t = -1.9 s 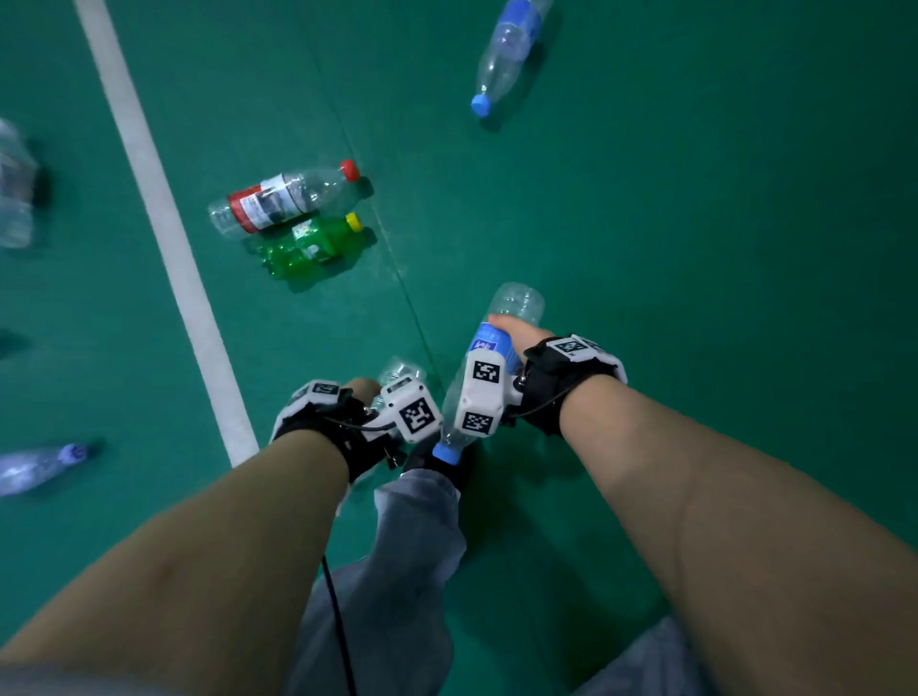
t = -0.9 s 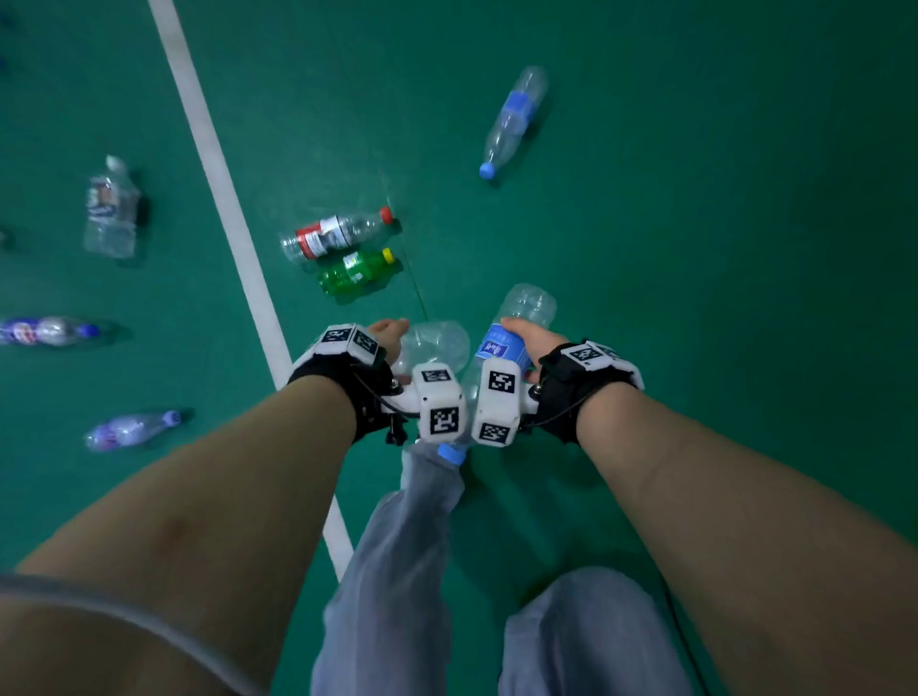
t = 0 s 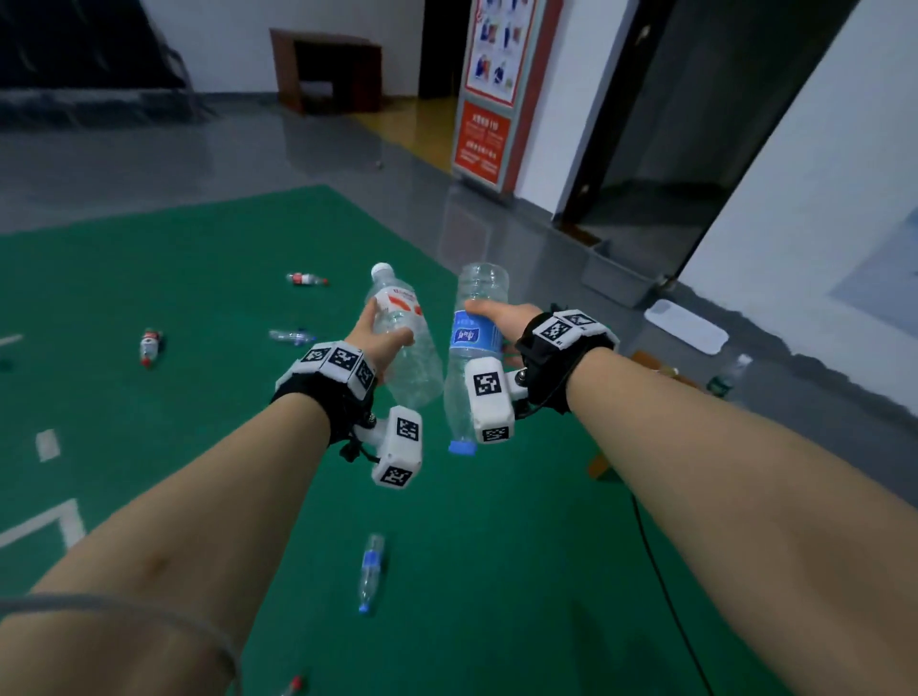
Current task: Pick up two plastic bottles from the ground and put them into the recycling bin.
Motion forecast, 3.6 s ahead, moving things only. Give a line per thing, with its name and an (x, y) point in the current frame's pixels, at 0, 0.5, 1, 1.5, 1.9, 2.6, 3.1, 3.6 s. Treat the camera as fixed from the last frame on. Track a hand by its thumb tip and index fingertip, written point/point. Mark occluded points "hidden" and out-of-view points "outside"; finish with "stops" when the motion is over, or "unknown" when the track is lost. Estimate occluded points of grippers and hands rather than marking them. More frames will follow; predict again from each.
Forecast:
clear bottle with white cap and white-orange label: (404, 337) (490, 225) (521, 159) (581, 142) (612, 153) (627, 161) (632, 177) (630, 192)
clear bottle with blue cap and blue label: (473, 352) (525, 241) (541, 172) (594, 153) (640, 164) (655, 164) (652, 179) (640, 196)
left hand: (410, 340)/(383, 298) (498, 226)/(477, 213) (524, 161)/(506, 151) (580, 143)/(576, 145) (612, 151)/(606, 156) (630, 158)/(621, 166) (636, 176)/(628, 180) (634, 188)/(623, 192)
right hand: (460, 307)/(473, 329) (515, 207)/(524, 230) (536, 143)/(540, 165) (602, 132)/(600, 150) (647, 145)/(639, 163) (659, 150)/(655, 165) (653, 167)/(650, 184) (651, 190)/(651, 200)

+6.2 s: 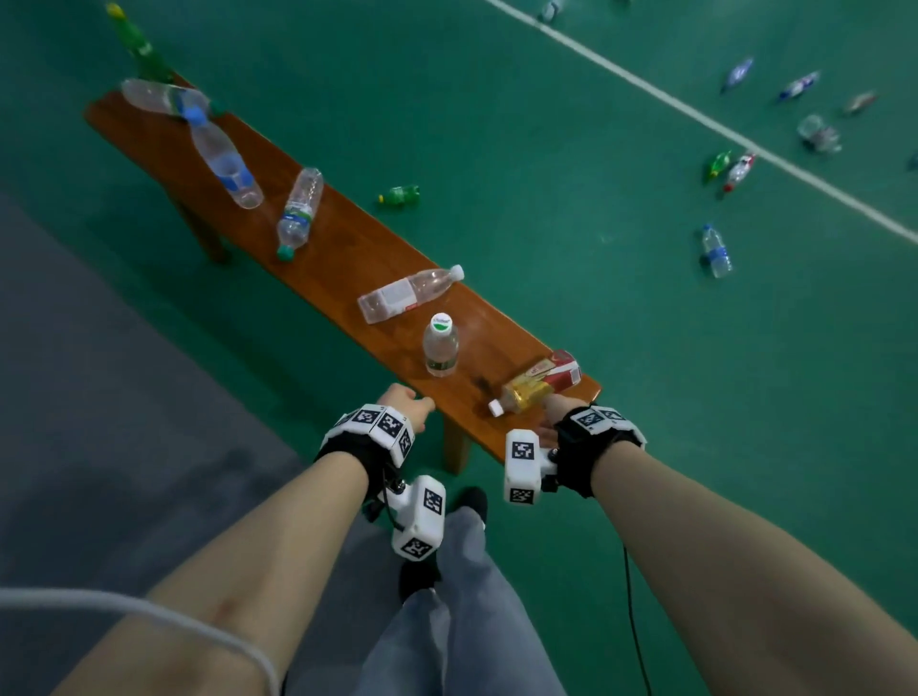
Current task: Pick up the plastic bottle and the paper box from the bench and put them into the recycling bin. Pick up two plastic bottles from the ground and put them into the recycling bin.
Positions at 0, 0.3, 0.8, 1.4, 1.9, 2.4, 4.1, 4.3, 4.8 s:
clear bottle with white cap and dark green label: (440, 349) (443, 335) (448, 336) (477, 310) (732, 424) outside hidden hidden hidden
gold and red drink container: (538, 383) (541, 377) (545, 370) (574, 364) (886, 561) hidden outside outside hidden
left hand: (431, 404)/(427, 410) (450, 356)/(431, 349) (466, 358)/(437, 329) (498, 312)/(458, 302) (794, 436)/(737, 402) unknown

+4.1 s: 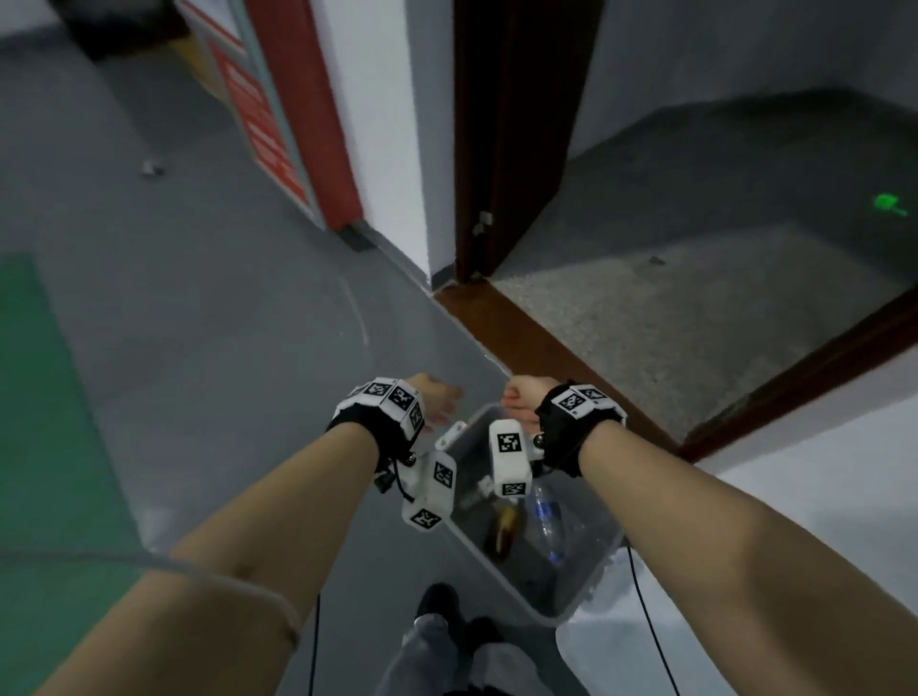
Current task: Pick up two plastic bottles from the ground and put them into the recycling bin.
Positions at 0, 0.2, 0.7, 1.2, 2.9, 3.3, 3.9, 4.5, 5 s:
left hand: (460, 390)/(454, 398) (347, 400)/(347, 408) outside unknown
right hand: (503, 388)/(501, 396) (384, 375)/(380, 383) outside unknown

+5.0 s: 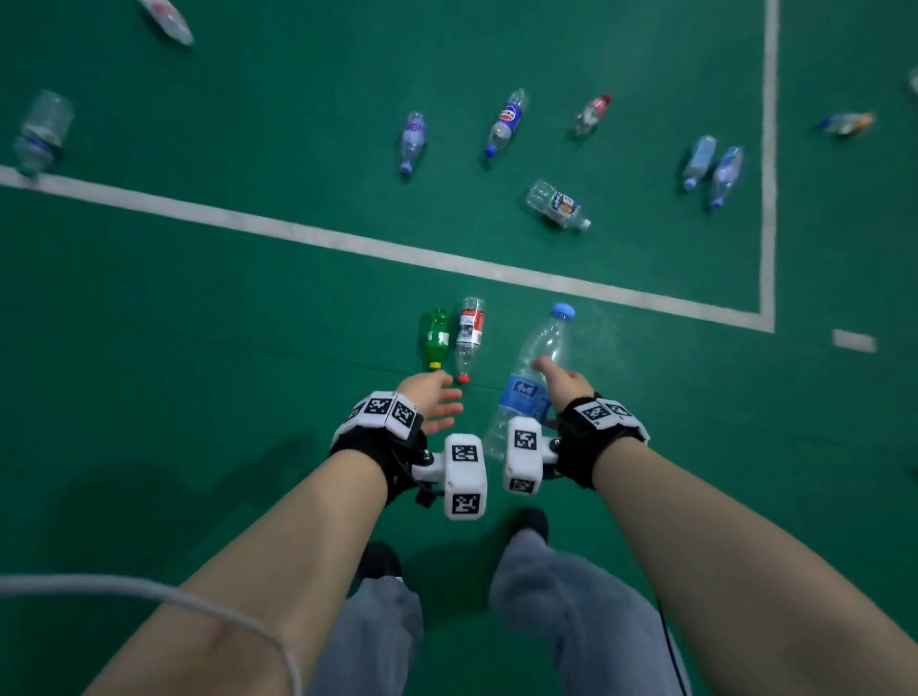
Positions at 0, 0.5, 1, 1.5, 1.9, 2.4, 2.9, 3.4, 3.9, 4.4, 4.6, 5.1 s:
clear bottle with blue cap and blue label: (529, 383) (564, 315) (518, 313) (532, 303) (872, 5) hidden hidden hidden hidden hidden hidden hidden
clear bottle with red cap and red label: (469, 337) (469, 337) (466, 327) (487, 277) outside hidden hidden hidden hidden hidden hidden hidden
left hand: (447, 377)/(454, 378) (518, 292)/(516, 299) (491, 332)/(483, 329) (511, 274)/(508, 274) outside unknown
right hand: (524, 359)/(543, 378) (574, 283)/(576, 302) (522, 294)/(521, 310) (533, 271)/(529, 298) outside unknown

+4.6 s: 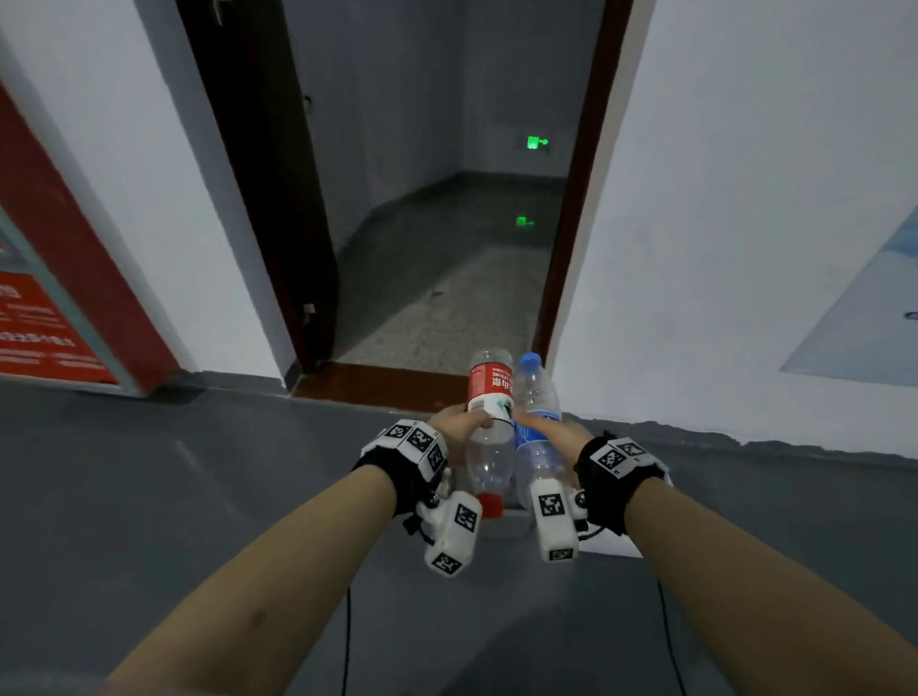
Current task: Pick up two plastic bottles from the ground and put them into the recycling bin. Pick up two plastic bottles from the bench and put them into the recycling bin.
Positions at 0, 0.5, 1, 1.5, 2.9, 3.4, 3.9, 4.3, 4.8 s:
clear bottle with blue cap and blue label: (538, 431) (486, 383) (476, 437) (471, 465) stops
clear bottle with red cap and red label: (491, 425) (455, 369) (450, 362) hidden hidden hidden hidden hidden hidden
left hand: (489, 427)/(486, 420) (466, 347)/(448, 358) (487, 289)/(486, 297) (583, 290)/(580, 295) unknown
right hand: (501, 410)/(522, 425) (483, 351)/(498, 377) (508, 298)/(510, 310) (600, 293)/(600, 296) unknown

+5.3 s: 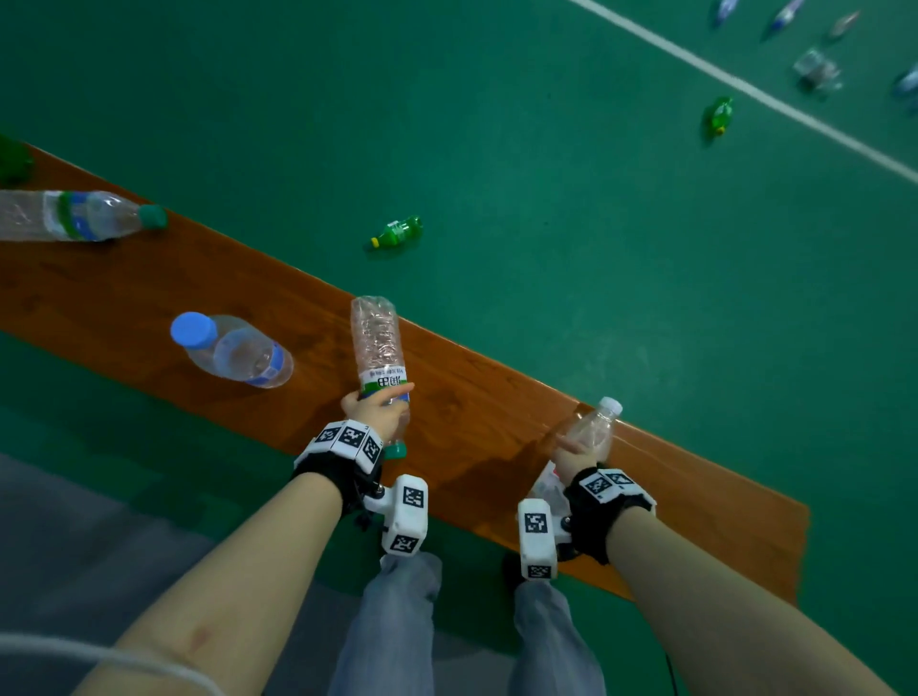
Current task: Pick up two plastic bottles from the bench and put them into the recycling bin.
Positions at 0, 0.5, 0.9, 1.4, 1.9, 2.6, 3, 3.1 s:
clear bottle with white cap and white-red label: (577, 453) (634, 450) outside hidden hidden outside outside outside
clear bottle with green cap and green-blue label: (380, 373) (526, 343) outside hidden hidden hidden hidden hidden
left hand: (403, 409)/(410, 392) (559, 385)/(570, 352) outside unknown
right hand: (556, 453)/(551, 444) (659, 453)/(673, 436) outside unknown

